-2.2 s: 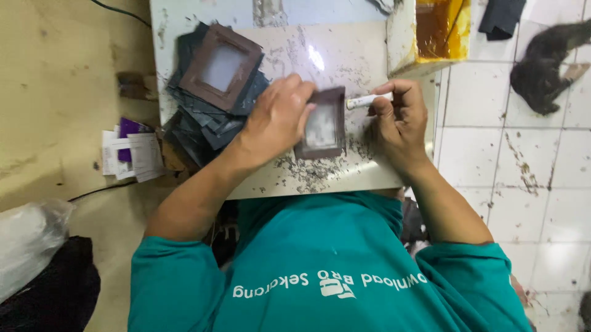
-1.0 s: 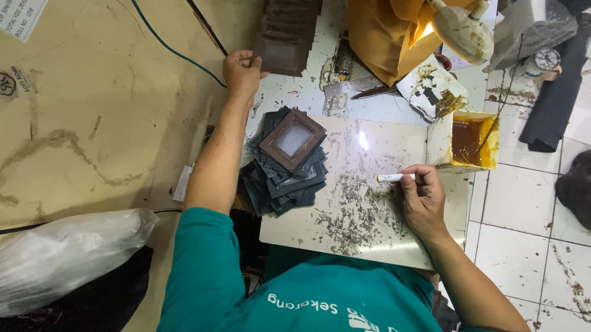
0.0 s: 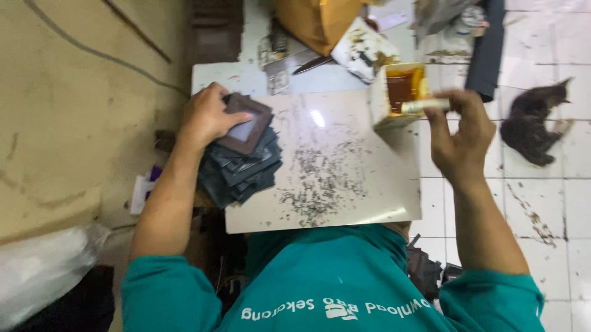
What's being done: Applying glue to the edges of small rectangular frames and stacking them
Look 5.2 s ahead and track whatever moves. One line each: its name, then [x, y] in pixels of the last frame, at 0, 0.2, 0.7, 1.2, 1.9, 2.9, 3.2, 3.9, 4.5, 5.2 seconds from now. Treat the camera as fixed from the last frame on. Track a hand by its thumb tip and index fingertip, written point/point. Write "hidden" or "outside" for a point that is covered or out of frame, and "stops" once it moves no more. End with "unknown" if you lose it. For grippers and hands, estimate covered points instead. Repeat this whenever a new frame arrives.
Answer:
white glue applicator stick: [426, 105] [423, 83] [410, 87] [412, 93] [437, 117] [337, 139] [337, 148] [336, 152] [338, 141] [336, 139]
brown frame with clear window: [243, 124] [242, 124] [318, 162] stops
left hand: [249, 118]/[227, 95] [242, 106]/[224, 104] [309, 150]/[313, 132] [316, 147]/[309, 133] [321, 157]/[311, 136] stops
right hand: [432, 104]/[438, 97] [422, 81]/[420, 74] [405, 84]/[400, 76] [409, 89]/[411, 82] [447, 110]/[446, 92] [336, 134]/[335, 130] [337, 146]/[335, 141] [334, 149]/[333, 144] [337, 140]/[337, 134] [335, 139]/[334, 133]

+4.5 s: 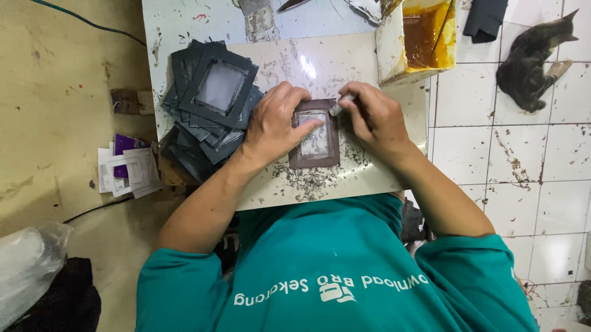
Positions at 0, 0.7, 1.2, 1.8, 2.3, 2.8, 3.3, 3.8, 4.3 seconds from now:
white glue applicator stick: [343, 103] [341, 101] [349, 117] [343, 132] [340, 118] [343, 133] [346, 133] [359, 146] [348, 145]
left hand: [318, 125]/[309, 99] [319, 123]/[310, 101] [313, 107]/[314, 102] [320, 113]/[314, 97] [320, 118]/[315, 98] stops
right hand: [342, 102]/[342, 94] [339, 101]/[338, 93] [350, 115]/[347, 107] [341, 133]/[339, 122] [337, 116]/[334, 104] [340, 135]/[338, 126] [343, 134]/[346, 126] [355, 146]/[358, 138] [347, 143]/[345, 137]

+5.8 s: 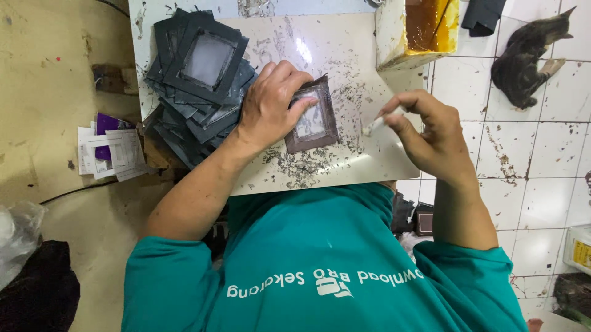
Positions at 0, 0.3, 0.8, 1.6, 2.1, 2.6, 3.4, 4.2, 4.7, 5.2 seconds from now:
white glue applicator stick: [382, 121] [349, 123] [370, 123] [347, 75] [347, 73] [347, 72] [410, 73] [438, 5] [456, 21] [399, 85]
brown frame with clear window: [309, 116] [308, 116] [310, 116] outside outside stops
dark gray frame with clear window: [208, 59] [208, 59] [208, 59] [208, 59] [208, 59] [208, 59] [217, 66] [321, 111] [317, 110] [312, 111]
left hand: [317, 103]/[310, 79] [317, 102]/[310, 77] [315, 100]/[311, 82] outside outside outside [223, 44]/[196, 15] [309, 84]/[307, 71] [316, 97]/[306, 69] [317, 103]/[307, 71]
right hand: [385, 119]/[385, 110] [345, 123]/[348, 115] [362, 126]/[357, 119] [357, 70]/[354, 64] [356, 69]/[352, 63] [355, 68]/[352, 63] [416, 70]/[422, 54] outside [459, 7]/[454, 6] [403, 79]/[405, 66]

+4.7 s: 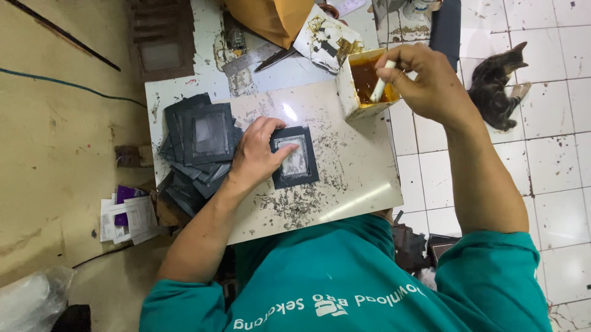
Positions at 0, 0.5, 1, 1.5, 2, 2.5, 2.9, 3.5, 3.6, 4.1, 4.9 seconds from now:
white glue applicator stick: [383, 80] [346, 131] [309, 127] [310, 137] [312, 156] [325, 141] [307, 128] [309, 153] [310, 158] [314, 170] [311, 127]
right hand: [382, 71]/[379, 71] [348, 126]/[347, 117] [310, 122]/[308, 118] [310, 134]/[310, 130] [308, 156]/[310, 147] [320, 139]/[319, 137] [305, 124]/[305, 120] [305, 151]/[307, 145] [306, 157]/[308, 151] [310, 173]/[310, 164] [311, 126]/[309, 121]

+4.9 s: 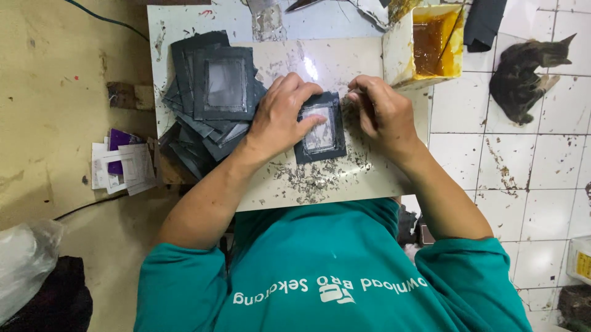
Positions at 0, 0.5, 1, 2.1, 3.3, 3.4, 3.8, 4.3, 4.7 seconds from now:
white glue applicator stick: [352, 95] [342, 96] [340, 102] [350, 146] [348, 147] [353, 148] [372, 104] [343, 107] [342, 107]
dark gray frame with clear window: [318, 128] [318, 128] [319, 128] [318, 128] [317, 128] [319, 128] [318, 130] outside outside
left hand: [323, 122]/[321, 93] [322, 122]/[323, 94] [322, 121]/[322, 94] [326, 120]/[322, 90] [325, 119]/[322, 90] [325, 121]/[322, 90] [320, 107]/[325, 92] outside outside
right hand: [352, 93]/[351, 87] [341, 93]/[337, 88] [344, 95]/[335, 90] [349, 150]/[346, 138] [346, 151]/[345, 141] [351, 143]/[350, 138] [384, 108]/[381, 97] [347, 105]/[346, 101] [350, 102]/[345, 96]

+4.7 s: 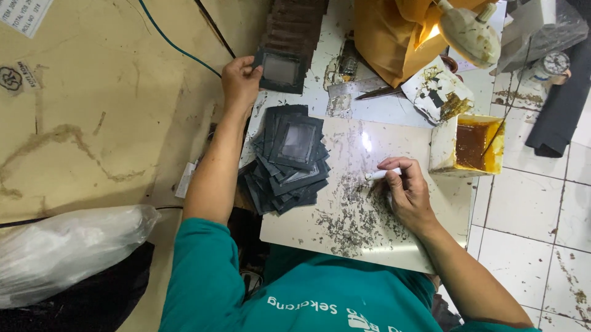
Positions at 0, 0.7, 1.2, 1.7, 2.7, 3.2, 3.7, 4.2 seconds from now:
white glue applicator stick: [383, 174] [379, 180] [471, 164] [481, 133] [488, 161] [555, 141] [407, 168] [392, 165]
dark gray frame with clear window: [297, 141] [297, 141] [297, 141] [294, 139] [297, 140] [359, 190] stops
left hand: [261, 67]/[255, 57] [301, 119]/[296, 93] [299, 137]/[296, 111] [298, 135]/[290, 109] [297, 137]/[288, 115] [363, 166]/[364, 158] [363, 179]/[365, 160] [364, 178]/[366, 159]
right hand: [390, 172]/[387, 167] [385, 178]/[381, 173] [483, 162]/[480, 154] [480, 128]/[481, 123] [492, 150]/[482, 150] [578, 127]/[573, 119] [405, 169]/[405, 157] [395, 162]/[395, 154]

